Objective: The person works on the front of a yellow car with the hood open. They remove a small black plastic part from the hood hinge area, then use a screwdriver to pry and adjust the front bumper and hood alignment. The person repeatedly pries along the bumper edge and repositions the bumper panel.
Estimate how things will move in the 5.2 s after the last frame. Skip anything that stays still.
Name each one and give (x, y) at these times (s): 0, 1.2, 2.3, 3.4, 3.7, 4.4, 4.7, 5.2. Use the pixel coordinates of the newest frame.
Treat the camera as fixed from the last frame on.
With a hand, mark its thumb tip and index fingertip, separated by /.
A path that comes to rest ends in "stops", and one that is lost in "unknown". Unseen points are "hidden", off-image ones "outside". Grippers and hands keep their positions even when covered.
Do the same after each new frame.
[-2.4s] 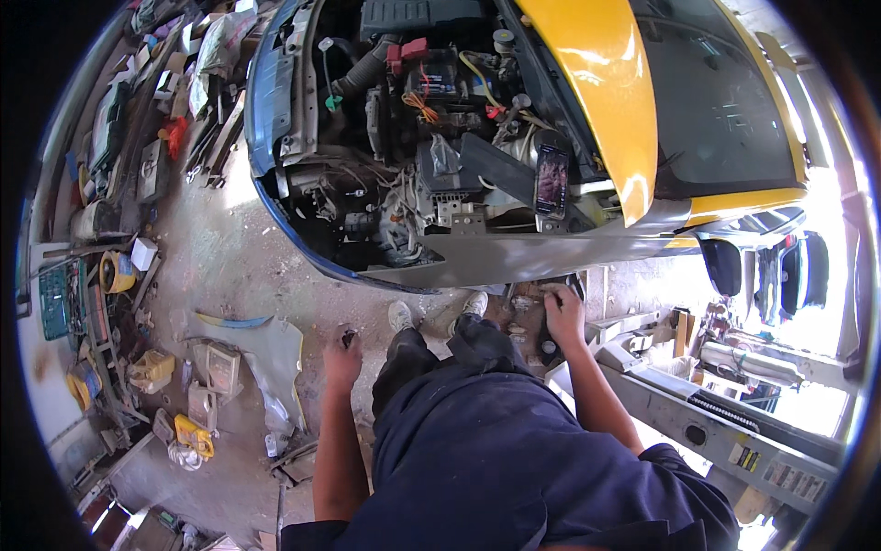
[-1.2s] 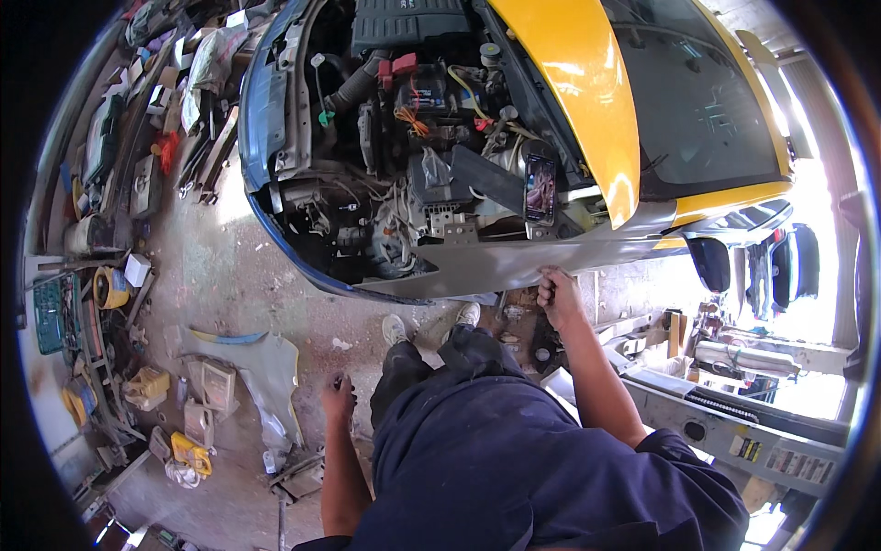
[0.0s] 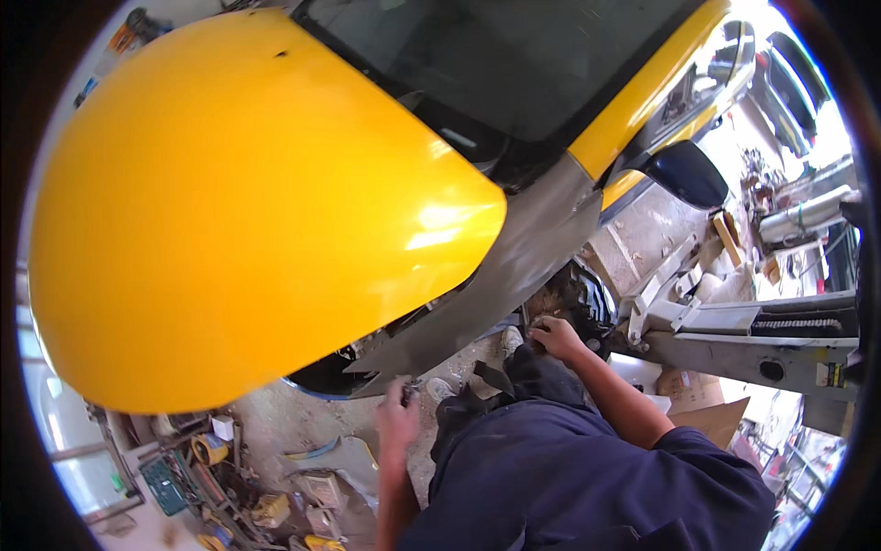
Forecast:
left hand: (415, 395)/(406, 379) (470, 387)/(469, 379) (479, 173)/(468, 152) (477, 193)/(471, 181) (478, 192)/(473, 181) (506, 304)/(501, 290) (506, 289)/(501, 275) (488, 220)/(481, 199)
right hand: (531, 332)/(533, 333) (598, 357)/(596, 358) (576, 242)/(572, 236) (540, 179)/(537, 165) (527, 167)/(524, 155) (492, 159)/(495, 167) (492, 155)/(491, 167) (483, 169)/(486, 175)

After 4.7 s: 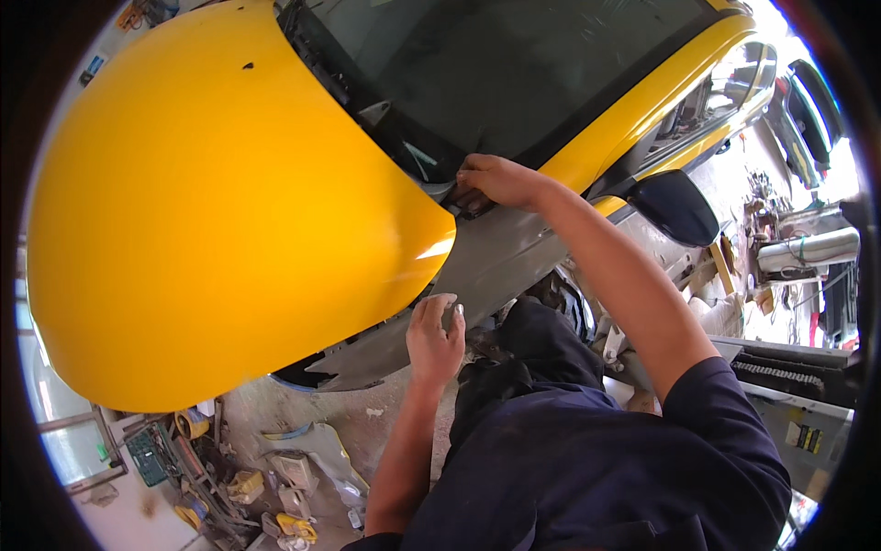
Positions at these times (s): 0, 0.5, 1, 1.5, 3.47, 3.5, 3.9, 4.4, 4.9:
small black plastic trim piece: (454, 189) (446, 192) (484, 154) (482, 157) (443, 185) (443, 186) (440, 191) (446, 191) (463, 179)
left hand: (457, 314)/(453, 300) (438, 247)/(431, 225) (447, 224)/(429, 193) (447, 228)/(436, 202) (443, 252)/(436, 217) (443, 251)/(435, 217) (449, 245)/(432, 212) (452, 241)/(434, 189) (430, 291)/(415, 282)
right hand: (457, 173)/(456, 185) (445, 188)/(451, 193) (509, 142)/(505, 144) (499, 164)/(501, 160) (491, 183)/(482, 185) (492, 184)/(483, 186) (480, 203)/(473, 209) (474, 200)/(468, 199) (485, 192)/(482, 183)

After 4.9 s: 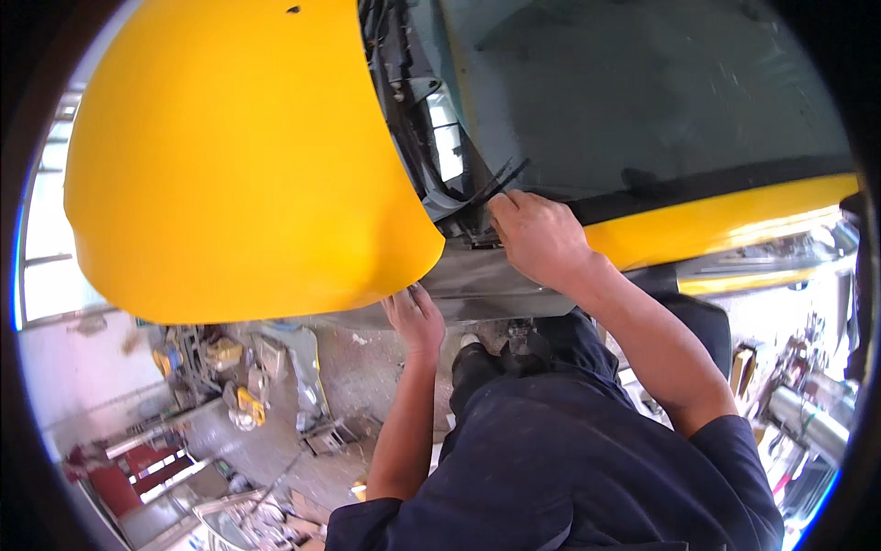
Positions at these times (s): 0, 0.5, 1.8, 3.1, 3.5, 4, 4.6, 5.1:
small black plastic trim piece: (485, 197) (487, 195) (467, 193) hidden hidden hidden hidden hidden
left hand: (416, 285)/(405, 270) (408, 237)/(393, 231) (392, 247)/(387, 226) (397, 230)/(390, 220) (395, 219)/(396, 215) (400, 222)/(395, 207) (405, 235)/(403, 226) (410, 214)/(408, 211)
right hand: (498, 223)/(500, 210) (510, 208)/(511, 196) (494, 206)/(489, 197) (485, 437)/(481, 438) (472, 443)/(468, 443) (471, 436)/(469, 436) (490, 440)/(490, 441) (505, 419)/(507, 420)

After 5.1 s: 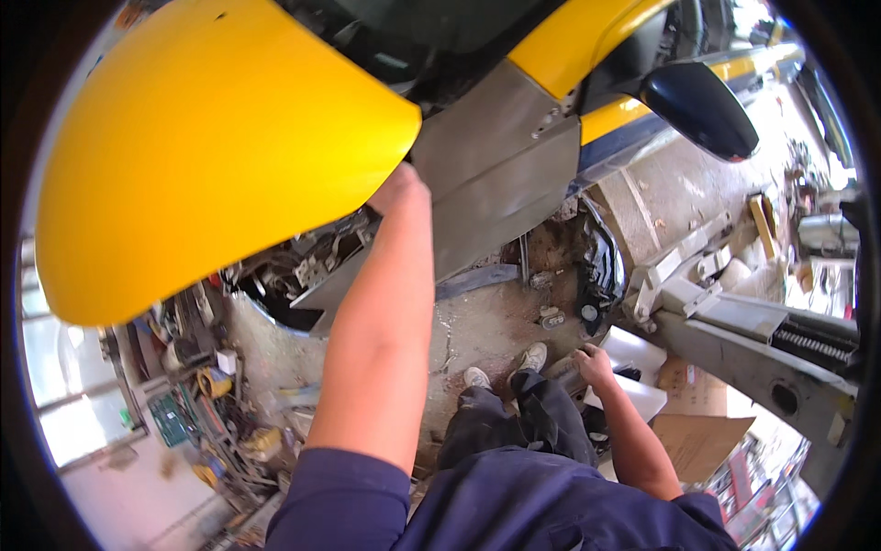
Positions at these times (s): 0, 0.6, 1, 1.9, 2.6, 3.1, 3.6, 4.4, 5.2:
long screwdriver with dark handle: hidden hidden hidden (460, 458) (460, 458) (460, 458) (454, 461) (398, 461) (413, 332)
left hand: (379, 153)/(376, 160) (439, 436)/(436, 431) (441, 491)/(440, 491) (517, 508)/(526, 506) (500, 482)/(506, 484) (469, 457)/(470, 456) (468, 457)/(462, 459) (414, 484)/(402, 472) (424, 390)/(413, 357)
right hand: (575, 354)/(577, 355) (613, 399)/(612, 402) (539, 346)/(549, 347) (485, 351)/(494, 344) (494, 382)/(496, 370) (478, 382)/(477, 377) (465, 382)/(462, 377) (428, 416)/(433, 423) (418, 274)/(417, 299)

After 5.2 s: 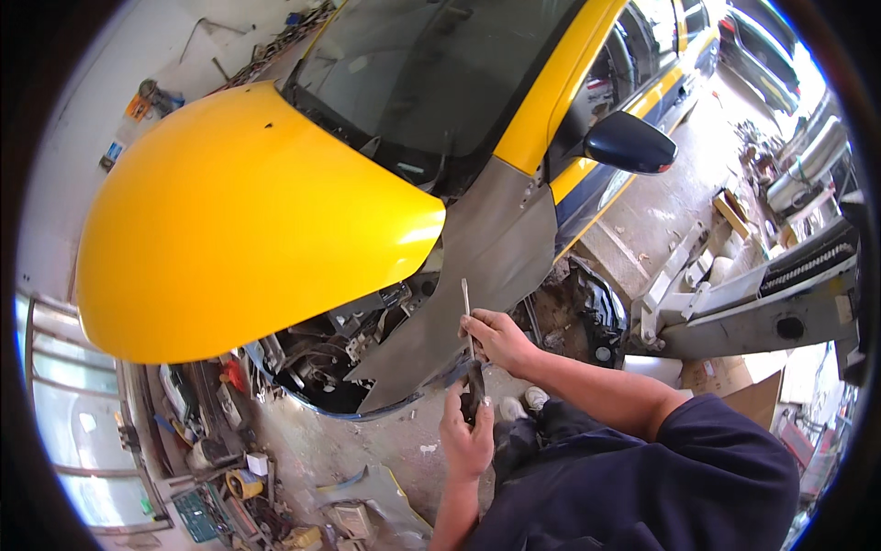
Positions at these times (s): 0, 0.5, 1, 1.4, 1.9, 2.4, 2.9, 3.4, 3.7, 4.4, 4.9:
long screwdriver with dark handle: (471, 351) (463, 280) (456, 254) (450, 250) (456, 236) (473, 246) (480, 269) (482, 251) stops
left hand: (484, 403)/(470, 382) (464, 324)/(460, 305) (464, 278)/(455, 267) (457, 260)/(453, 257) (469, 217)/(472, 228) (505, 254)/(471, 253) (505, 283)/(467, 277) (516, 279)/(474, 267) (520, 273)/(476, 262) (519, 266)/(475, 261) (519, 262)/(474, 258)
right hand: (462, 319)/(464, 340) (454, 260)/(449, 283) (440, 246)/(438, 270) (435, 239)/(433, 261) (430, 233)/(428, 251) (438, 238)/(444, 258) (441, 250)/(443, 266) (497, 226)/(486, 229) (474, 193)/(472, 194) (447, 194)/(436, 188) (447, 198)/(438, 189)

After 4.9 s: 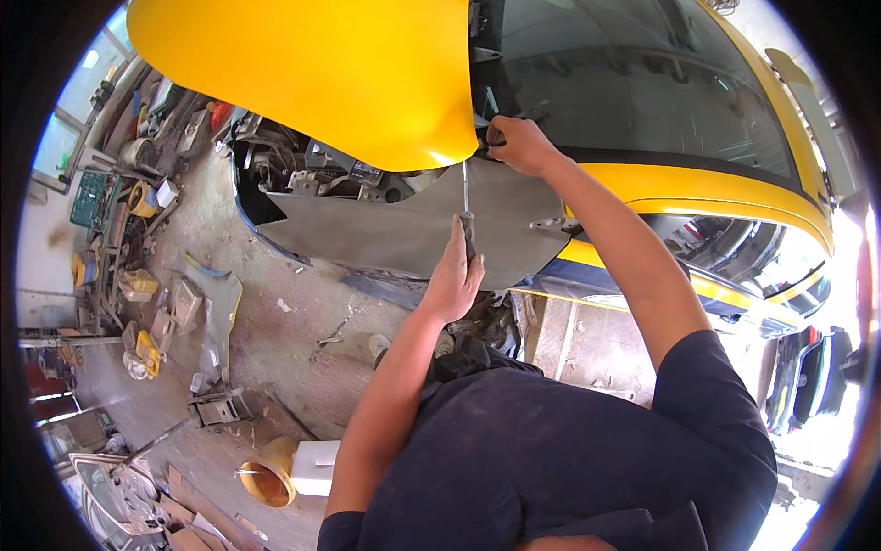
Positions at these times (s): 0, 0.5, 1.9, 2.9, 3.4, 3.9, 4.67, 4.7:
right hand: (491, 152)/(494, 139) (488, 150)/(494, 135) (491, 144)/(488, 122) (491, 144)/(490, 123) (494, 144)/(494, 129) stops

